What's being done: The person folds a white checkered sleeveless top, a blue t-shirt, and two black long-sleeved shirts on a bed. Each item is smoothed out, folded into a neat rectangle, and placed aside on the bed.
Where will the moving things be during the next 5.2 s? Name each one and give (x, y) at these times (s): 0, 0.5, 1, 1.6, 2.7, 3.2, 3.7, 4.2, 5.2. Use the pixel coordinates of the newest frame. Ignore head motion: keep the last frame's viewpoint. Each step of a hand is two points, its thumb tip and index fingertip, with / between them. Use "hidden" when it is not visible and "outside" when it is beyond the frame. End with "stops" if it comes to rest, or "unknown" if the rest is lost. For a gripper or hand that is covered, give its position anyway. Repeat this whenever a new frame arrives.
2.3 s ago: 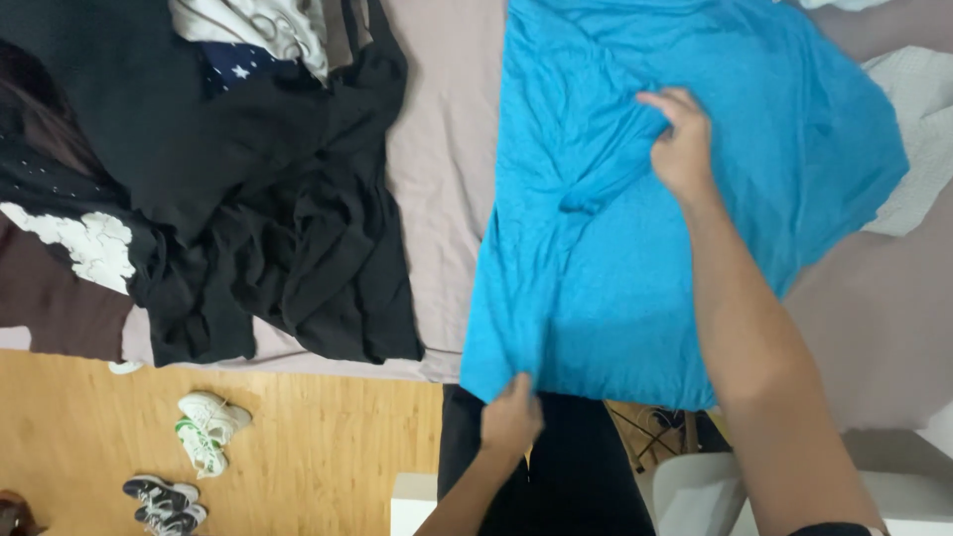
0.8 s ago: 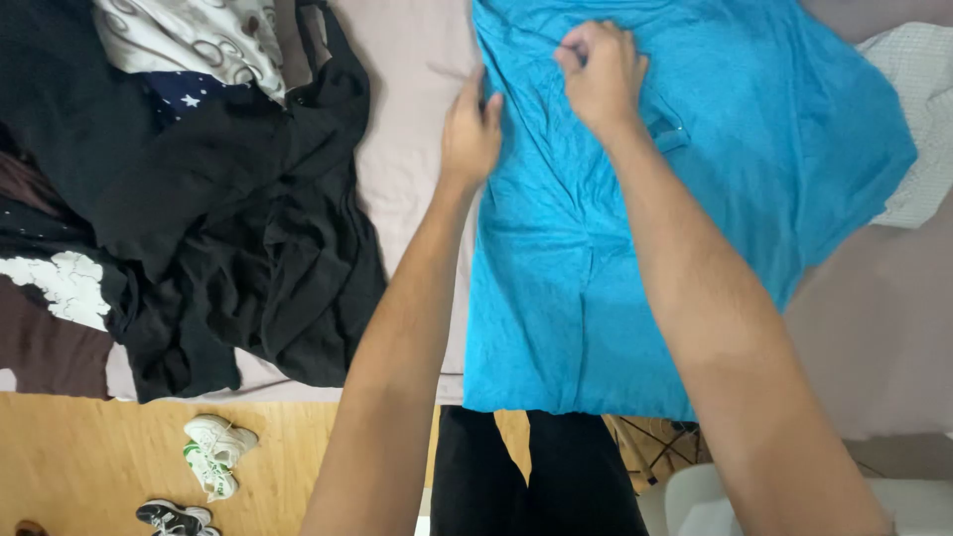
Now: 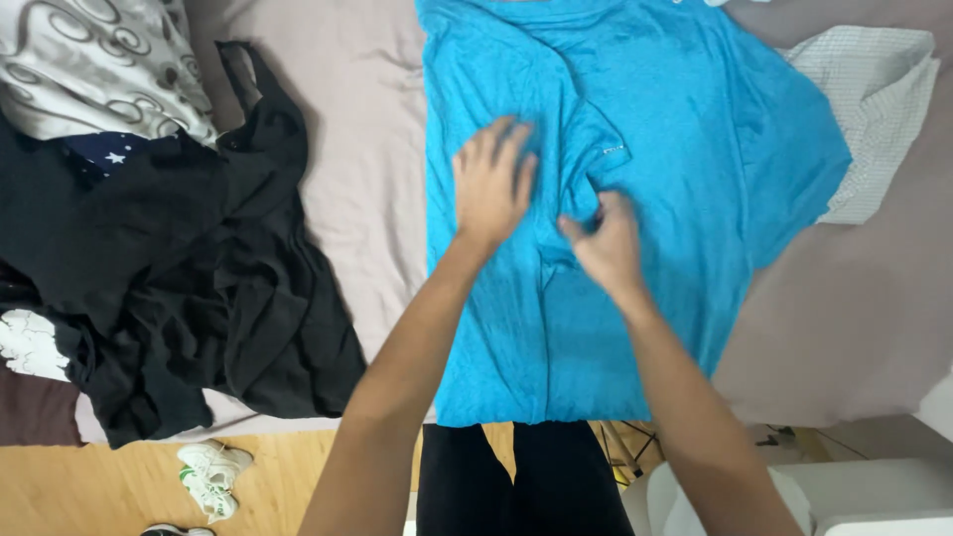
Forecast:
blue t-shirt: (625, 186) (625, 191) (611, 206) (609, 195) (605, 187) (621, 203) (637, 221) (627, 219) (589, 226)
left hand: (528, 159)/(520, 123) (542, 171)/(540, 118) (538, 170)/(537, 122) (485, 136)/(480, 119) (432, 126)/(438, 107) (482, 157)/(478, 133) (562, 355)/(564, 331) (594, 361)/(591, 345) (668, 261)/(672, 223)
right hand: (573, 210)/(596, 207) (585, 228)/(614, 198) (587, 237)/(622, 179) (496, 270)/(499, 232) (480, 240)/(494, 220) (492, 287)/(496, 253) (574, 390)/(589, 360) (623, 410)/(635, 401) (648, 397)/(671, 377)

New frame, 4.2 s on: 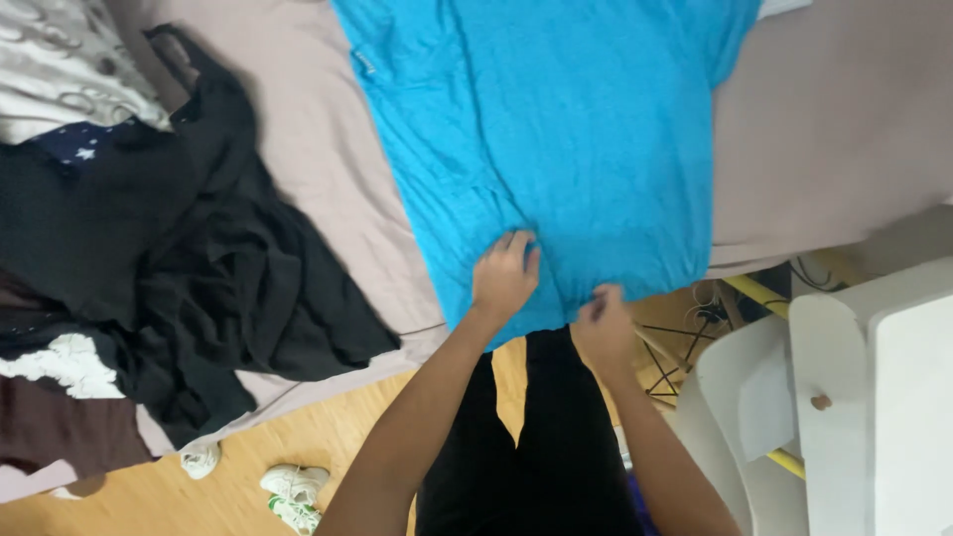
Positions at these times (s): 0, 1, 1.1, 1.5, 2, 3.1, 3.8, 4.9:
blue t-shirt: (543, 104) (503, 118) (504, 115) (500, 122) (485, 135) (461, 120) (504, 150) (519, 102)
left hand: (538, 252)/(533, 237) (597, 138)/(590, 97) (592, 146)/(573, 118) (578, 260)/(571, 264) (503, 251)/(498, 252) (492, 173)/(498, 156) (508, 209)/(490, 195) (539, 330)/(526, 328)
right hand: (590, 303)/(601, 292) (606, 281)/(626, 257) (595, 293)/(610, 270) (568, 323)/(585, 308) (515, 346)/(518, 333) (443, 49)/outside (440, 100)/(435, 32) (614, 299)/(634, 284)

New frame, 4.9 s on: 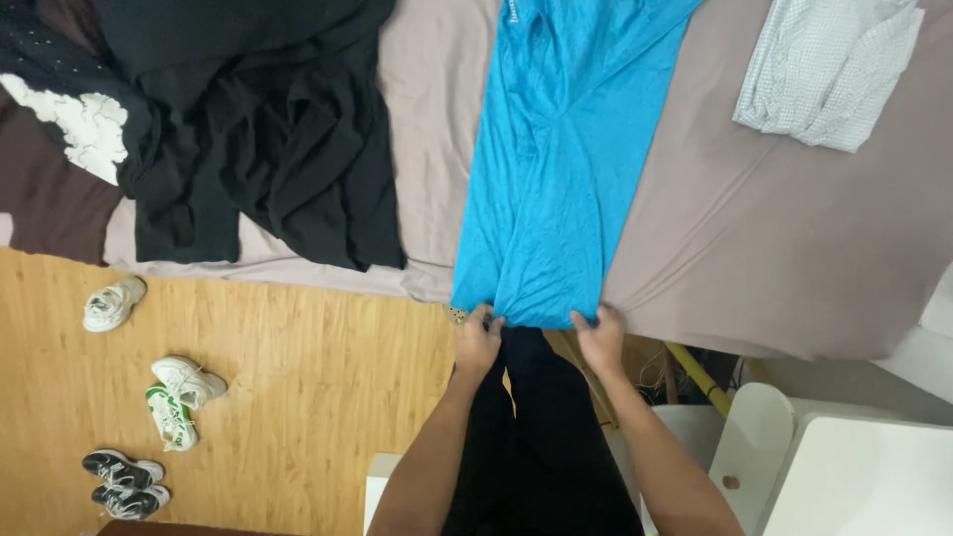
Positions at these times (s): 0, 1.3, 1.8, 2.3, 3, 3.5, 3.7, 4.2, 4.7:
blue t-shirt: (563, 112) (540, 37) (535, 29) (549, 51) (553, 53) (544, 72) (525, 82) (540, 125) (528, 134)
left hand: (501, 319)/(489, 313) (494, 66)/(481, 74) (547, 102)/(543, 93) (561, 129)/(569, 96) (578, 131)/(582, 101) (491, 224)/(475, 189) (469, 266)/(460, 243) (453, 290)/(442, 278) (455, 302)/(444, 278)
right hand: (575, 315)/(595, 308) outside outside (627, 7)/outside (621, 55)/(625, 14) (554, 194)/(559, 167) (533, 260)/(535, 233) (534, 301)/(548, 289) (529, 309)/(532, 300)

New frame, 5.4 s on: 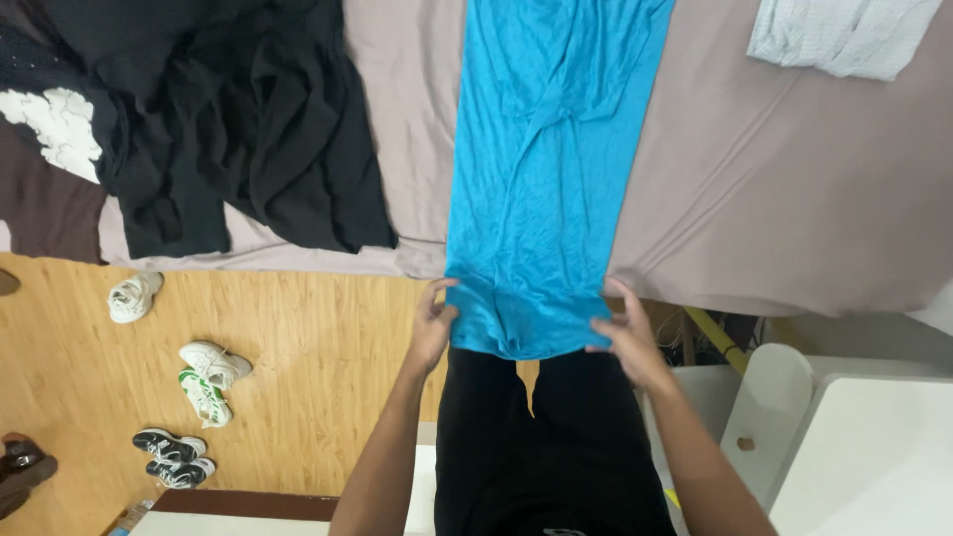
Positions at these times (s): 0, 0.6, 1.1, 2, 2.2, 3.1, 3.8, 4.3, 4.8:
blue t-shirt: (551, 104) (559, 49) (565, 39) (583, 41) (603, 58) (575, 103) (581, 88) (581, 88) (646, 193)
left hand: (453, 310)/(452, 284) (488, 117)/(460, 101) (476, 95)/(444, 74) (545, 226)/(576, 140) (519, 218)/(555, 177) (511, 60)/(495, 30) (517, 76)/(497, 33) (508, 212)/(501, 204) (541, 220)/(568, 218)
right hand: (596, 319)/(607, 286) (623, 121)/(631, 121) (615, 136)/(638, 93) (601, 202)/(578, 155) (640, 223)/(602, 182) (612, 60)/(605, 23) (612, 50)/outside (569, 181)/(546, 133) (693, 238)/(675, 193)

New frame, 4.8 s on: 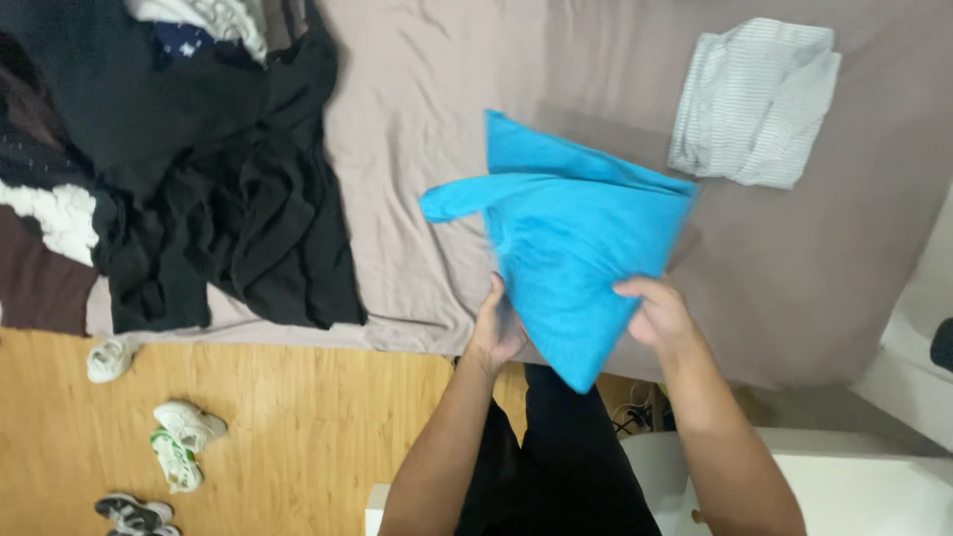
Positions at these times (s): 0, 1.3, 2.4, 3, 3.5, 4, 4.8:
blue t-shirt: (581, 246) (726, 301) stops
black long-sleeved shirt with cutout neck: (261, 208) (261, 208) (265, 323) (326, 283) (300, 326) outside outside
left hand: (491, 270)/(519, 266) (618, 282)/(598, 250) (311, 357)/(276, 351) (447, 378)/(437, 341) (414, 396)/(419, 389) outside outside
right hand: (614, 285)/(602, 247) (727, 332)/(756, 328) (308, 309)/(297, 282) (449, 258)/(422, 238) (440, 283)/(414, 268) (372, 491)/(314, 455) (308, 526)/(299, 498)

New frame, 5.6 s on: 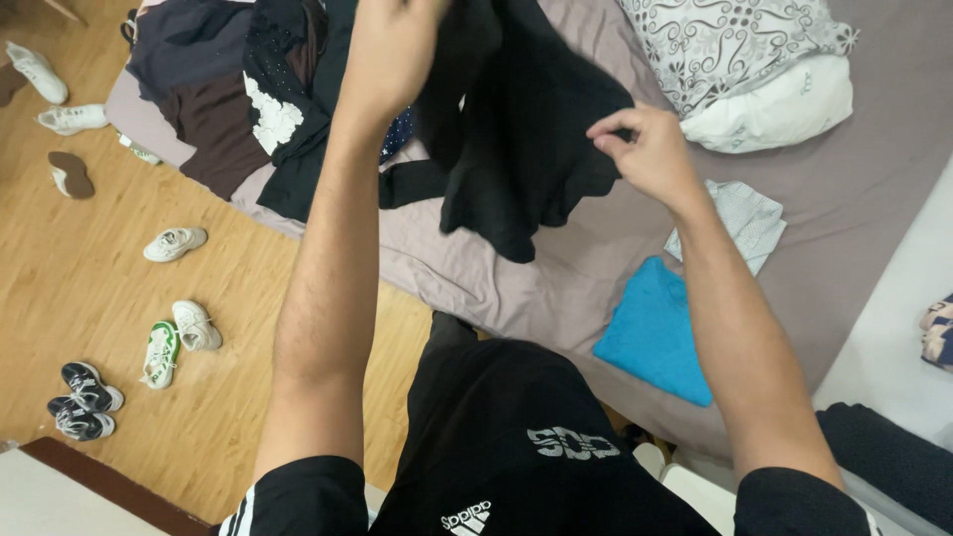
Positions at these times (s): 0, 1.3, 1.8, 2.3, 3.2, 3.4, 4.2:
black long-sleeved shirt with cutout neck: (521, 134) (665, 116) (633, 156) (636, 142) (599, 150) (564, 154) (550, 151)
left hand: outside (502, 15)/outside (510, 47)/(498, 65) (508, 76)/(506, 60) (522, 13)/outside (536, 36)/(535, 26) (534, 42)/(536, 37)
right hand: (602, 139)/(595, 127) (918, 93)/(916, 68) (844, 102)/(837, 109) (791, 142)/(795, 135) (755, 168)/(756, 173) (685, 123)/(687, 123) (650, 118)/(651, 116)

